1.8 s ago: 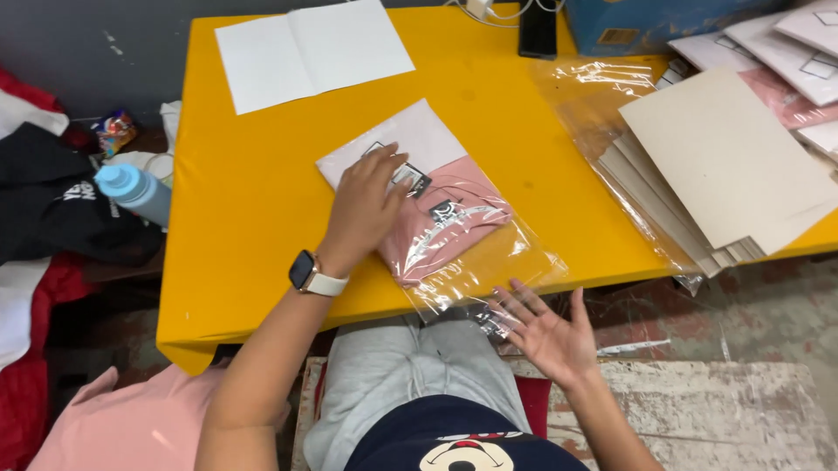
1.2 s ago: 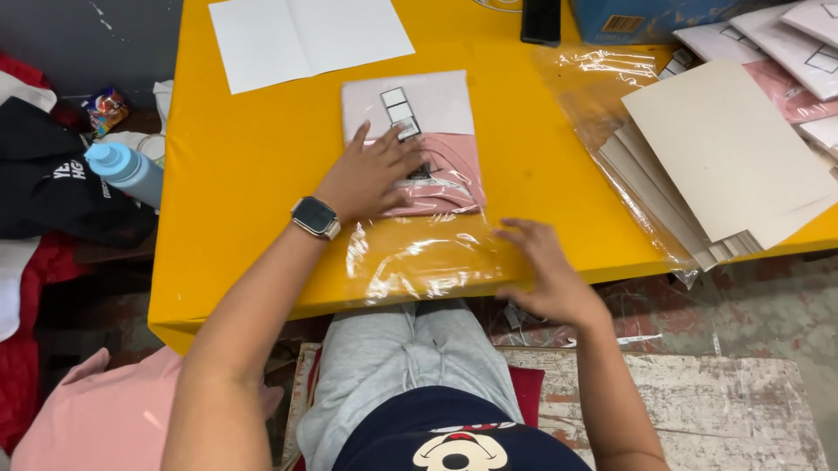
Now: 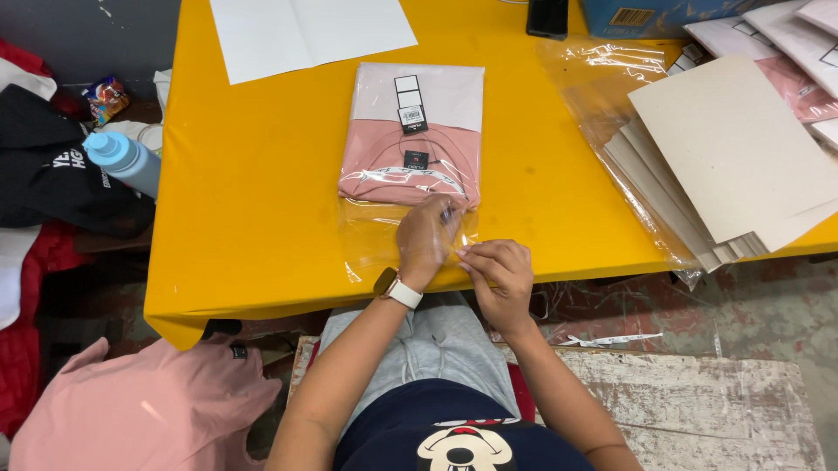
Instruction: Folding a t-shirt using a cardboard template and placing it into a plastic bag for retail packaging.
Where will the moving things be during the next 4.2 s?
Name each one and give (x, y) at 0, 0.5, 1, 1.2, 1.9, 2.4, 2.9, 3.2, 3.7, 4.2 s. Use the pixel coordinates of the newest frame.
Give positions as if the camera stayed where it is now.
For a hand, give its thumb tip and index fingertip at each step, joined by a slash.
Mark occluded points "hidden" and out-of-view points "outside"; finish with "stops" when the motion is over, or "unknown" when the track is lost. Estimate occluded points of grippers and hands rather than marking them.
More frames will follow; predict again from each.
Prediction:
folded pink and white t-shirt: (414, 136) (414, 136) (426, 142) (426, 141) (421, 139) (422, 135) (377, 174) (376, 224) (413, 245) (400, 218)
clear plastic bag: (411, 167) (413, 173) (428, 173) (430, 173) (426, 168) (425, 170) (409, 184) (403, 201) (410, 215) (422, 200)
left hand: (464, 212)/(462, 211) (440, 277)/(450, 248) (484, 244)/(492, 223) (480, 249)/(491, 214) (487, 262)/(497, 235) (370, 169)/(362, 142) (478, 320)/(472, 264) (350, 184)/(352, 153) (339, 183)/(326, 183) (373, 229)/(397, 186)
right hand: (462, 260)/(458, 254) (473, 270)/(469, 264) (487, 280)/(480, 253) (543, 202)/(517, 184) (469, 214)/(459, 174) (522, 171)/(507, 141) (519, 129)/(512, 99) (499, 220)/(495, 210) (489, 182)/(492, 181) (563, 218)/(564, 218)

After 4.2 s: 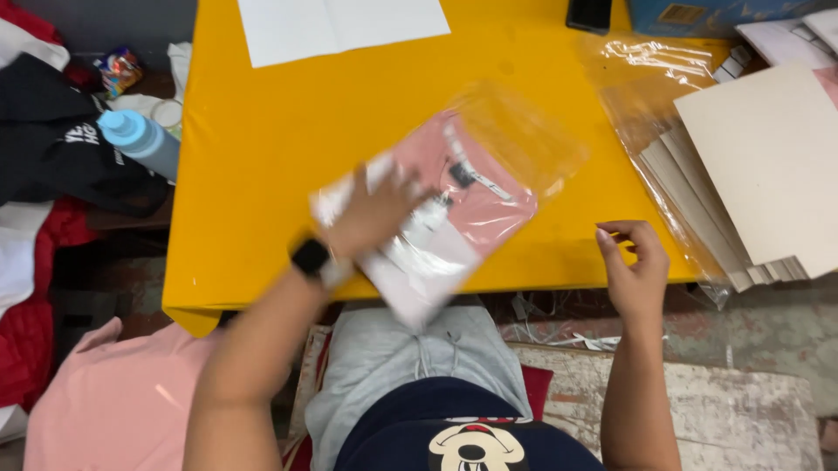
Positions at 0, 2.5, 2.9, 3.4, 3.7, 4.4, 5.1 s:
folded pink and white t-shirt: (426, 216) (441, 158) (422, 140) (445, 153) (452, 171) (458, 143) (458, 136)
clear plastic bag: (452, 199) (445, 168) (439, 169) (468, 185) (475, 200) (466, 174) (464, 176)
red-handled scissors: hidden (127, 155) (27, 144) (395, 34) (426, 50) outside (430, 13)
left hand: (399, 227)/(427, 184) (135, 164)/(126, 163) (64, 159)/(35, 161) (382, 64)/(371, 49) (415, 73)/(407, 66) (423, 29)/(421, 9) (429, 32)/(420, 17)
right hand: (600, 228)/(601, 227) (441, 242)/(439, 200) (440, 252)/(440, 213) (457, 254)/(456, 211) (479, 263)/(474, 225) (478, 236)/(480, 211) outside

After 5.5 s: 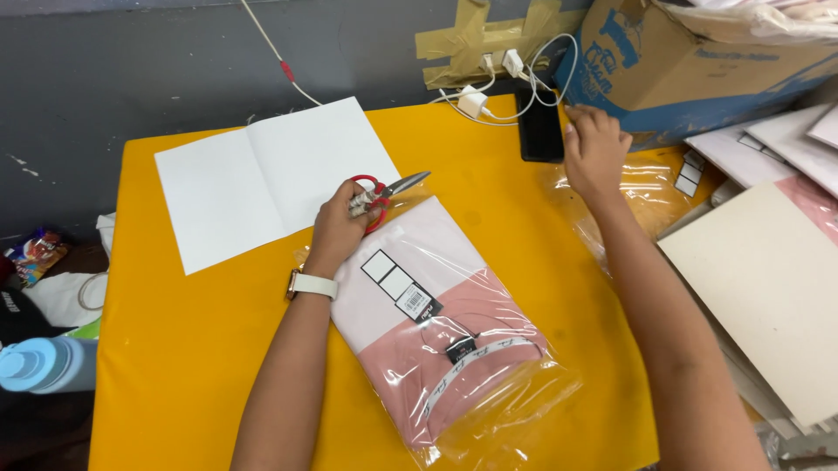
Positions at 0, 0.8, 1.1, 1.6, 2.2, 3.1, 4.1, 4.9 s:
folded pink and white t-shirt: (432, 314) (432, 314) (432, 314) (432, 314) (432, 314) (432, 316) (450, 357) (441, 350)
clear plastic bag: (445, 334) (445, 334) (445, 334) (444, 327) (445, 338) (439, 323) (433, 329) (417, 322)
red-handled scissors: (381, 196) (382, 199) (382, 201) (387, 199) (391, 196) (382, 186) (378, 293) outside
left hand: (382, 213)/(369, 201) (381, 216)/(368, 203) (381, 216)/(368, 204) (384, 219)/(371, 206) (385, 215)/(371, 205) (381, 203)/(369, 190) (368, 332)/(354, 293) outside
right hand: (566, 131)/(564, 116) outside/(539, 463) outside/(521, 424) (550, 399)/(559, 389) (517, 447)/(489, 442) (464, 437)/(449, 398) (529, 428)/(505, 413) (508, 421)/(506, 425)

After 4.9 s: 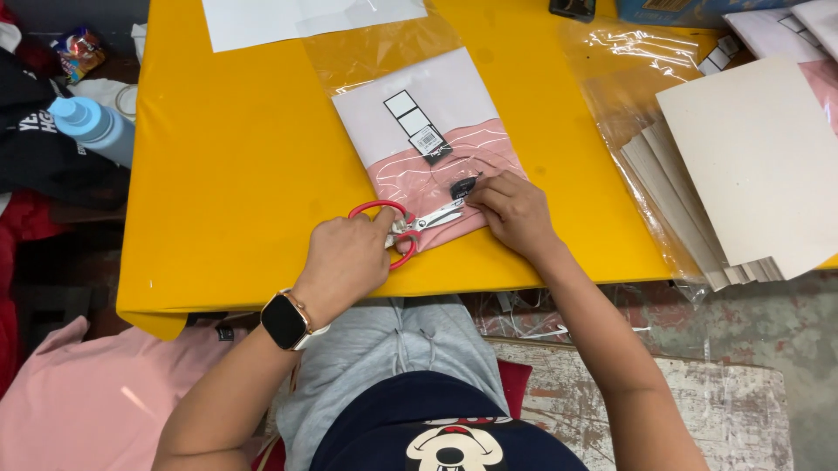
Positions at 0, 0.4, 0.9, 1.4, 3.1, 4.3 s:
red-handled scissors: (410, 228) (419, 222) (425, 216) (226, 208) (136, 183) (111, 191)
left hand: (382, 250)/(387, 220) (397, 246)/(397, 216) (403, 245)/(403, 215) (228, 245)/(201, 230) (117, 174)/(102, 162) (465, 224)/(479, 198)
right hand: (472, 199)/(470, 202) (482, 189)/(482, 193) (482, 187)/(483, 192) (553, 267)/(553, 281) (464, 261)/(465, 234) (514, 215)/(506, 170)

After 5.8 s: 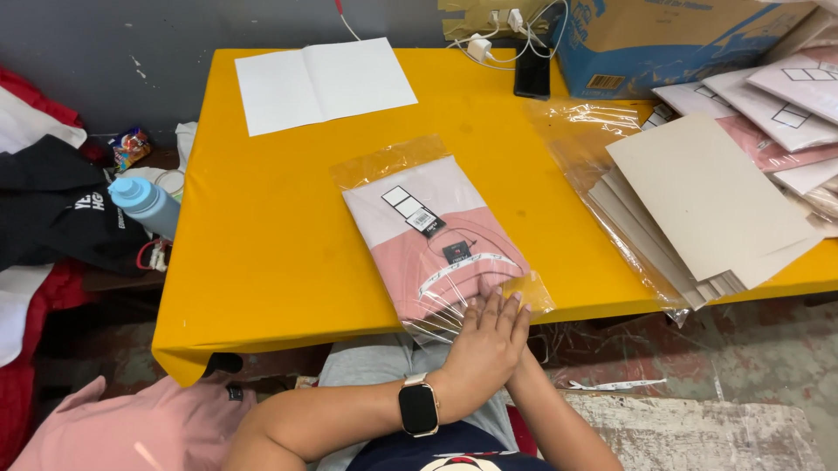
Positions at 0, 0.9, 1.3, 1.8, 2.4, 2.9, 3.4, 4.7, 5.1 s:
folded pink and white t-shirt: (433, 242) (419, 228) (432, 256) (437, 259) (443, 209) (433, 175) stops
clear plastic bag: (439, 242) (445, 256) (439, 237) (437, 235) (443, 197) (439, 200) (442, 211) (447, 196) (447, 198)
left hand: (513, 338)/(527, 306) (336, 212)/(328, 180) (365, 287)/(366, 273) (432, 218)/(425, 194) (384, 127)/(381, 130) (376, 240)/(387, 236) (411, 247)/(419, 213) (429, 243)/(430, 208) (428, 244)/(430, 208)
right hand: (523, 294)/(494, 270) (521, 331)/(523, 300) (559, 225)/(572, 209) (449, 221)/(448, 193) (500, 118)/(512, 131) (512, 232)/(501, 228) (388, 304)/(386, 291) (404, 306)/(404, 298) (399, 302)/(404, 303)

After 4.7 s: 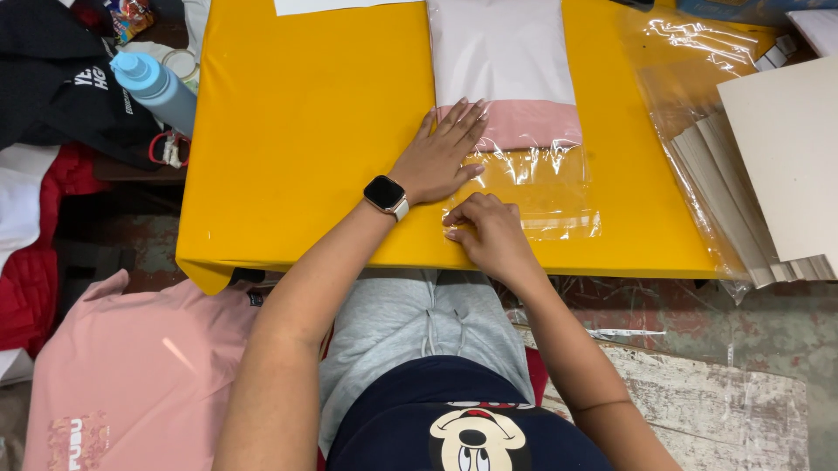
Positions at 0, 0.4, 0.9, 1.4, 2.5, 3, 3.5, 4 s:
folded pink and white t-shirt: (503, 71) (503, 71) (503, 71) (503, 71) (509, 151) (504, 146) (519, 134) (501, 154)
clear plastic bag: (508, 111) (509, 114) (509, 119) (519, 121) (513, 156) (506, 149) (525, 138) (505, 157)
thin clear adhesive backing strip: (521, 225) (522, 227) (742, 345) hidden hidden hidden hidden hidden
left hand: (483, 166)/(489, 124) (481, 167)/(489, 124) (484, 166)/(490, 113) (475, 189)/(485, 144) (441, 182)/(444, 190) (439, 177)/(434, 172) (513, 164)/(506, 111) (504, 208)/(485, 160)
right hand: (449, 234)/(449, 225) (444, 229)/(449, 231) (761, 389)/(768, 420) (586, 179)/(569, 152) (599, 174)/(578, 190) (582, 169)/(570, 191) (609, 161)/(586, 183) (595, 212)/(595, 212)

